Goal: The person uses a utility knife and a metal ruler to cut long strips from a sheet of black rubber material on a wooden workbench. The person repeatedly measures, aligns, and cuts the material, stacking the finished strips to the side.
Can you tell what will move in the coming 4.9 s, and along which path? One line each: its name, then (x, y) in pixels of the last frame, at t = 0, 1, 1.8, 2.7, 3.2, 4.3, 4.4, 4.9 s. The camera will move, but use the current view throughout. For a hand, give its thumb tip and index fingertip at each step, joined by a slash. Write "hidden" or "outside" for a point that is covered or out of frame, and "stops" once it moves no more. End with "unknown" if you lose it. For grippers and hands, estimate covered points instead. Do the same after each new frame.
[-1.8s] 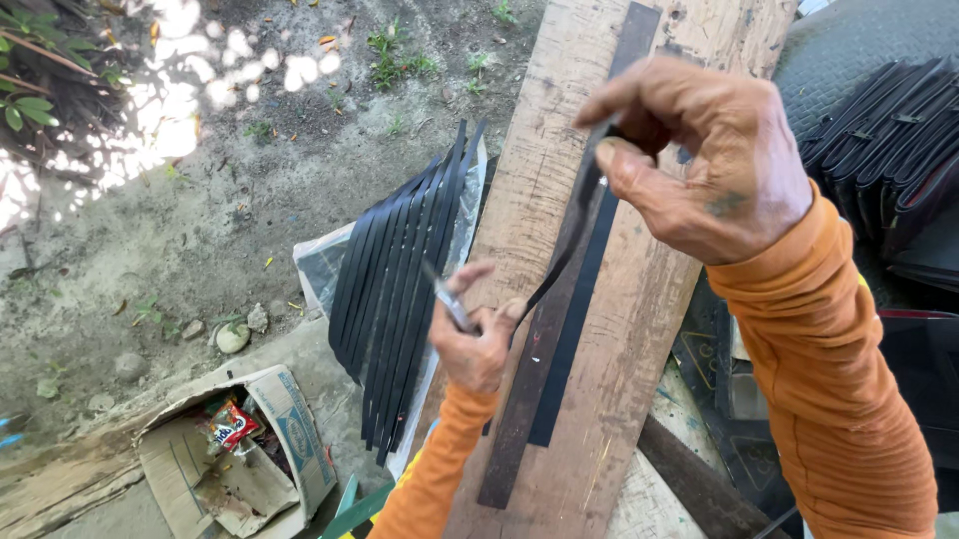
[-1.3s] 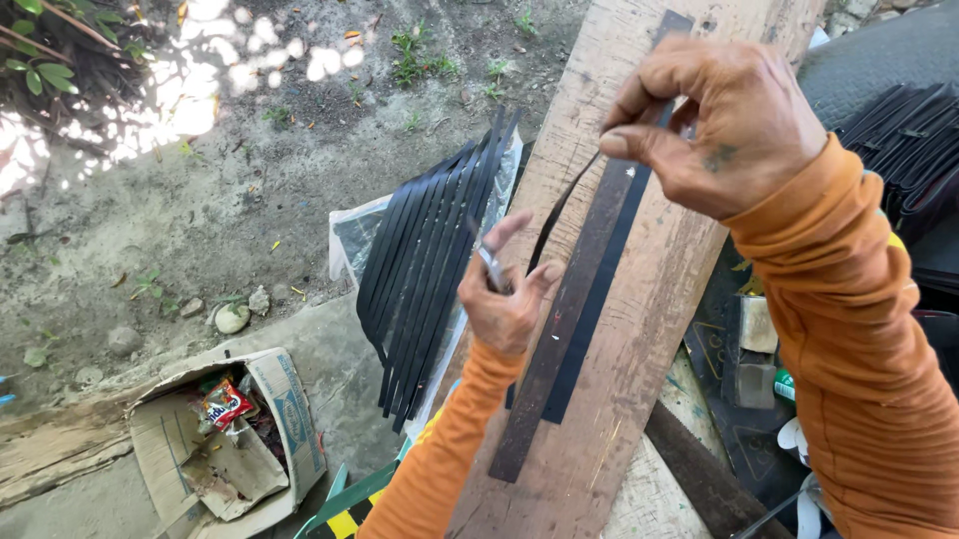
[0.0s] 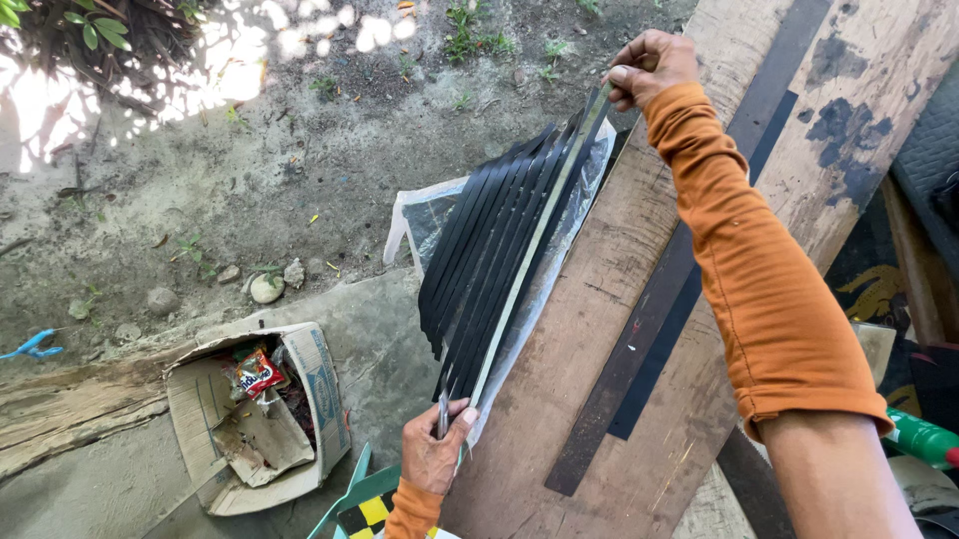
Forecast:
narrow black rubber strip: (536, 247) (539, 244) (542, 266) stops
metal utility knife: (444, 412) (434, 418) (502, 470) (544, 485) (543, 473) (540, 458) stops
long dark metal ruler: (683, 247) (683, 247) (683, 247) (703, 281) (695, 263) (683, 256) stops
left hand: (470, 413)/(468, 406) (463, 416)/(454, 411) (527, 471)/(504, 445) (570, 488)/(559, 480) (570, 469)/(558, 460) (565, 457)/(551, 461) (565, 457)/(552, 460) (563, 461)/(549, 475)
right hand: (615, 67)/(618, 61) (632, 71)/(622, 38) (703, 314)/(709, 292) (671, 394)/(698, 354) (702, 278)/(741, 218) (672, 303)/(720, 209) (668, 309)/(723, 210) (663, 309)/(730, 213)

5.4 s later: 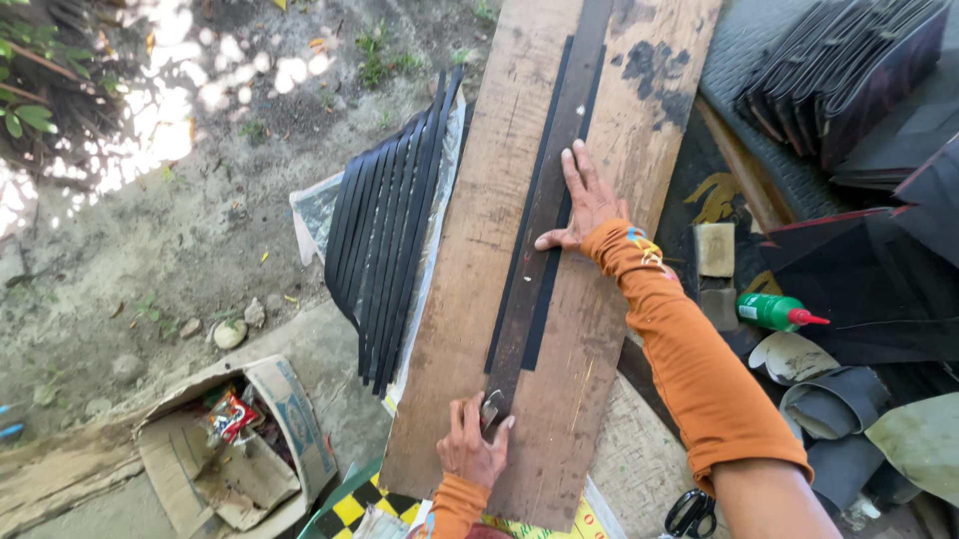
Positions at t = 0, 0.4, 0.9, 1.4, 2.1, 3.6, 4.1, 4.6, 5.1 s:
metal utility knife: (489, 412) (491, 410) (488, 411) (488, 412) (502, 342) (649, 286) (653, 284) (650, 268) (642, 287)
long dark metal ruler: (548, 195) (549, 196) (547, 195) (547, 194) (575, 188) stops
left hand: (509, 416)/(480, 392) (505, 417)/(480, 394) (502, 417)/(478, 395) (503, 418)/(480, 396) (509, 340)/(511, 328) (656, 284)/(649, 285) (667, 285)/(656, 282) (654, 279)/(648, 279) (640, 278)/(639, 281)
right hand: (541, 248)/(569, 150) (539, 249)/(565, 150) (539, 250)/(565, 154) (539, 250)/(566, 154) (674, 312)/(721, 287) (675, 310)/(732, 319) stops

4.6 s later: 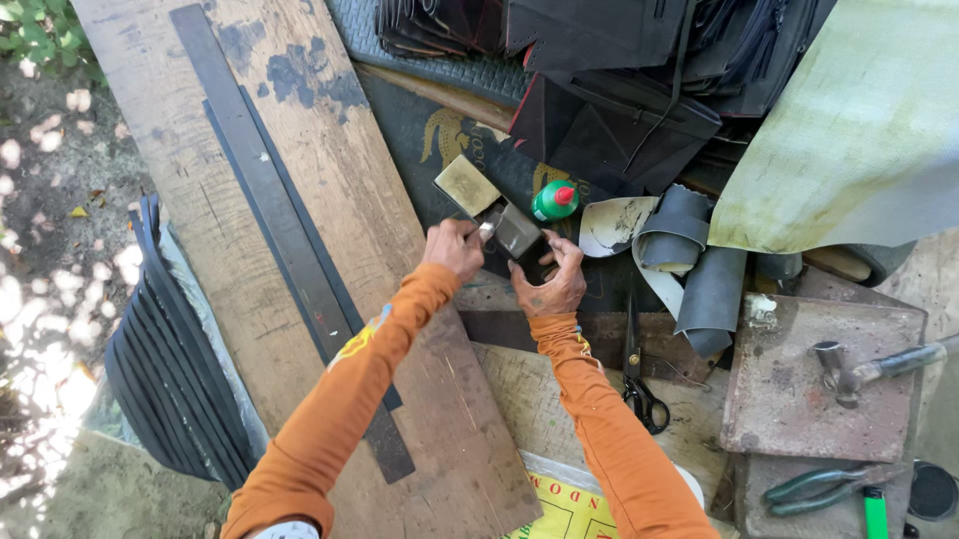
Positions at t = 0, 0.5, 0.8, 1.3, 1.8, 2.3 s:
metal utility knife: (477, 237) (486, 255) (476, 248) (480, 242) (485, 246) (495, 257)
left hand: (485, 245)/(484, 246) (478, 250)/(482, 251) (489, 247)/(483, 250) (484, 256)/(493, 254) (486, 252)/(486, 245) (492, 265)/(494, 258)

